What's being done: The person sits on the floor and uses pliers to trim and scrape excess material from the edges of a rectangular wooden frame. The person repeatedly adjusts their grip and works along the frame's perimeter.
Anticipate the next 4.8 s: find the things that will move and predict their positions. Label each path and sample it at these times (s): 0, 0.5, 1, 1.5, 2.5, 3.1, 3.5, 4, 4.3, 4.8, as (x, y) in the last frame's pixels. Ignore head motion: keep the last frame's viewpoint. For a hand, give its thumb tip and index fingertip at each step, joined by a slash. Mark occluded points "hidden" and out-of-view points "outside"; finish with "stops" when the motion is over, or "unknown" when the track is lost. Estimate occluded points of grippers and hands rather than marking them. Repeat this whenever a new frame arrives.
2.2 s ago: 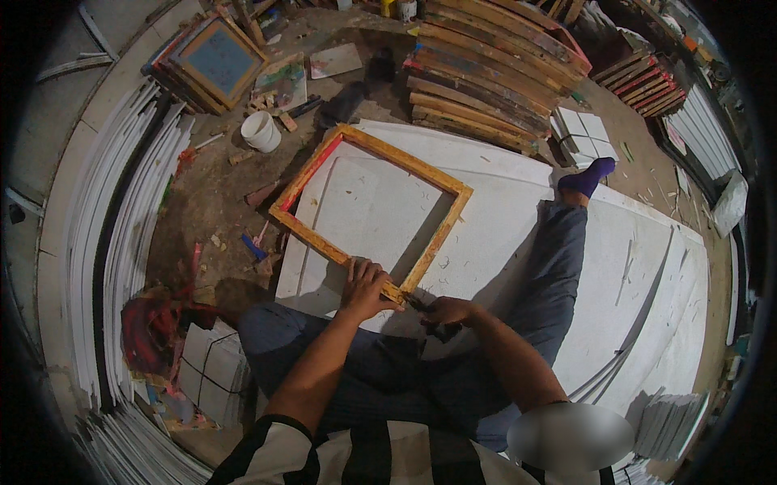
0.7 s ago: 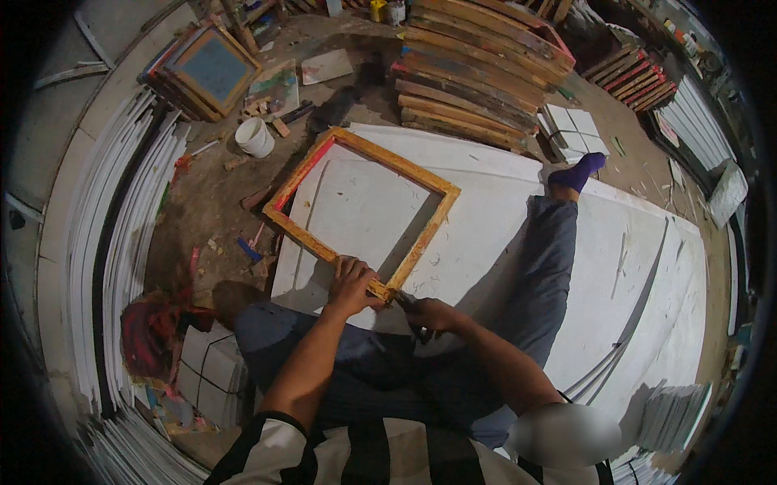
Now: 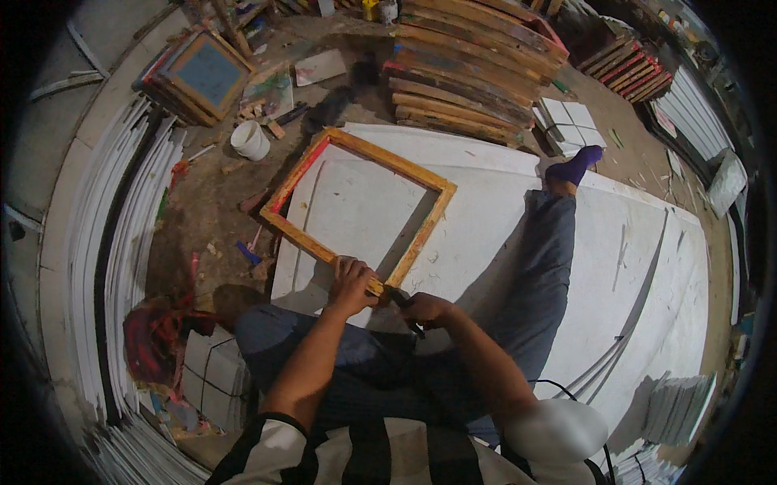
dark-handled pliers: (407, 309) (406, 303) (398, 301) (408, 296) (418, 287) (405, 288) (407, 293) (405, 288) (414, 286) (418, 286)
left hand: (375, 300)/(373, 277) (377, 300)/(372, 277) (362, 289)/(366, 273) (385, 283)/(381, 262) (391, 284)/(380, 262) (371, 275)/(376, 259) (390, 275)/(383, 253) (379, 277)/(381, 254) (384, 280)/(382, 254) (389, 277)/(383, 254)
right hand: (394, 312)/(407, 322) (390, 309)/(404, 315) (393, 286)/(392, 304) (406, 291)/(404, 301) (404, 277)/(410, 294) (398, 275)/(396, 290) (403, 291)/(400, 295) (402, 285)/(401, 292) (410, 281)/(415, 291) (412, 280)/(412, 291)

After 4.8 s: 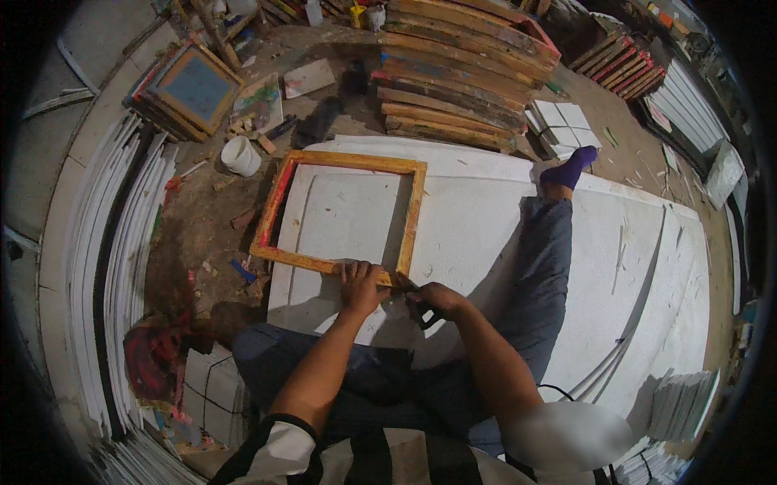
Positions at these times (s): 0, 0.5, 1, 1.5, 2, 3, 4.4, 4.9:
dark-handled pliers: (414, 299) (401, 299) (428, 297) (405, 316) (402, 311) (405, 308) (399, 317) (410, 312)
left hand: (385, 291)/(379, 268) (382, 290)/(378, 269) (381, 291)/(377, 273) (376, 304)/(367, 283) (376, 305)/(368, 283) (374, 305)/(365, 285) (383, 298)/(375, 270) (385, 298)/(377, 272)
right hand: (408, 294)/(408, 305) (390, 301)/(393, 307) (421, 294)/(422, 303) (398, 317)/(401, 326) (393, 302)/(403, 318) (391, 299)/(400, 308) (396, 316)/(395, 316) (406, 307)/(405, 305)

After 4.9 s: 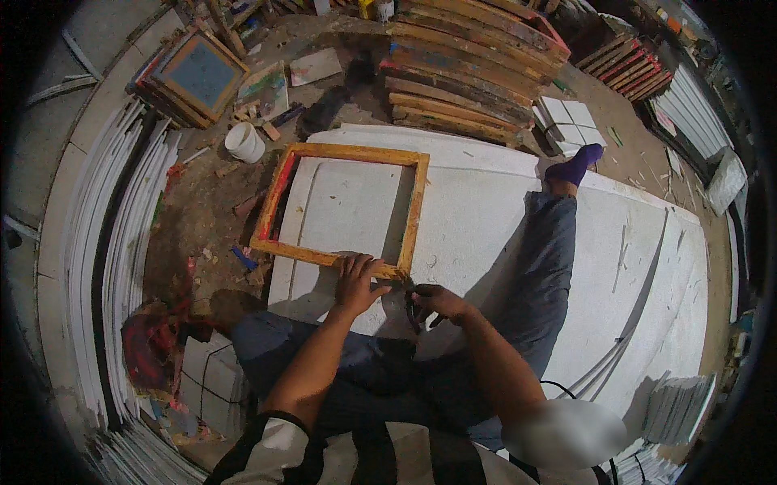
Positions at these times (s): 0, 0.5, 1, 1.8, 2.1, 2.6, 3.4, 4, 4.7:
dark-handled pliers: (413, 303) (422, 296) (411, 298) (403, 296) (408, 298) (434, 290) (429, 286) (424, 285) (419, 285)
left hand: (387, 289)/(381, 262) (390, 287)/(380, 262) (389, 282)/(380, 262) (390, 277)/(391, 259) (392, 278)/(391, 261) (406, 281)/(396, 258) (416, 276)/(407, 268) stops
right hand: (410, 298)/(407, 296) (411, 303)/(412, 299) (405, 297)/(404, 300) (411, 285)/(401, 300) (413, 282)/(403, 299) (433, 278)/(426, 294) (426, 277)/(420, 290) (422, 279)/(421, 290) (416, 282)/(416, 289)

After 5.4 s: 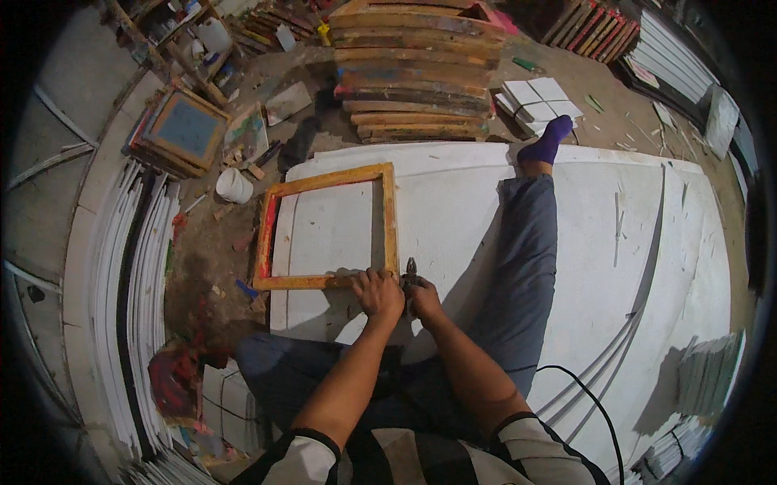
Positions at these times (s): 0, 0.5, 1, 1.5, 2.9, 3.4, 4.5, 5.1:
dark-handled pliers: (410, 283) (391, 300) (390, 302) (391, 302) (394, 303) (394, 303) (389, 305) (382, 311)
left hand: (392, 280)/(383, 274) (381, 293)/(374, 287) (376, 283)/(374, 286) (372, 277)/(366, 277) (374, 290)/(371, 277) (375, 297)/(369, 292) (360, 272)/(380, 276) (354, 281)/(362, 287)
right hand: (405, 287)/(403, 283) (389, 306)/(384, 298) (391, 303)/(383, 301) (391, 302)/(386, 302) (388, 304)/(385, 296) (390, 305)/(387, 296) (386, 309)/(383, 300) (383, 302)/(381, 302)

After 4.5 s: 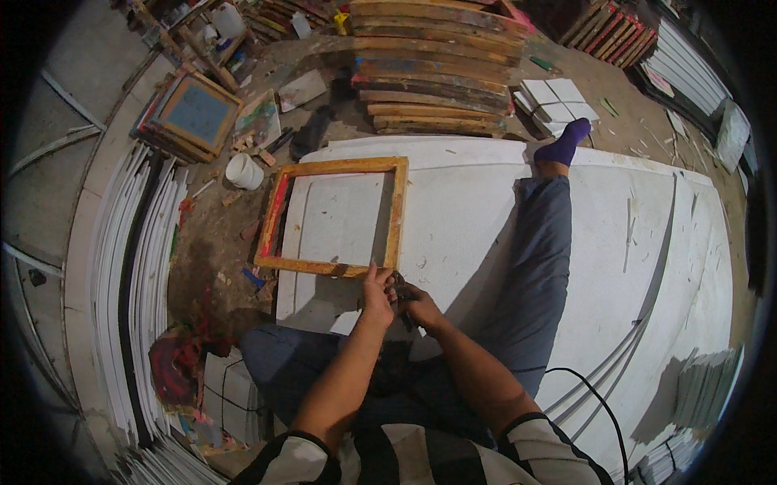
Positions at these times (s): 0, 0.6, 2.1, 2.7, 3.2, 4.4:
dark-handled pliers: (402, 298) (391, 303) (433, 277) (417, 282) (418, 290) (319, 306)
left hand: (374, 263)/(393, 268) (368, 272)/(374, 279) (397, 286)/(393, 275) (394, 274)/(392, 272) (393, 268)/(384, 269) (297, 275)/(298, 277)
right hand: (398, 302)/(396, 293) (397, 295)/(394, 295) (435, 263)/(425, 282) (417, 273)/(412, 288) (414, 285)/(414, 300) (332, 302)/(348, 297)

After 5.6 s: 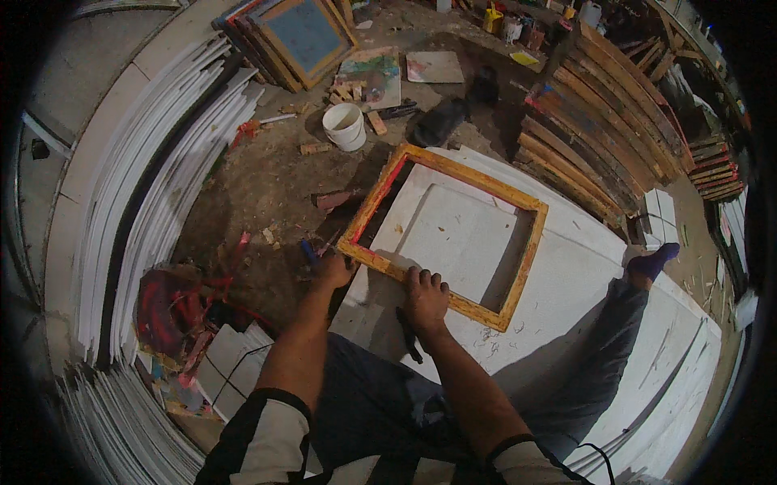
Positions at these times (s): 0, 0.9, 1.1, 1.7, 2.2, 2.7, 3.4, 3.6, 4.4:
small thin-bladed knife: (327, 247) (444, 285) (496, 318) (506, 336) (504, 336) (499, 336) stops
left hand: (354, 267)/(342, 256) (407, 321)/(401, 307) (471, 324)/(469, 299) (483, 325)/(482, 306) stops
right hand: (408, 300)/(416, 271) (433, 302)/(441, 287) (496, 332)/(499, 316) (510, 353)/(507, 333) (507, 359)/(508, 332) (503, 357)/(503, 330) stops

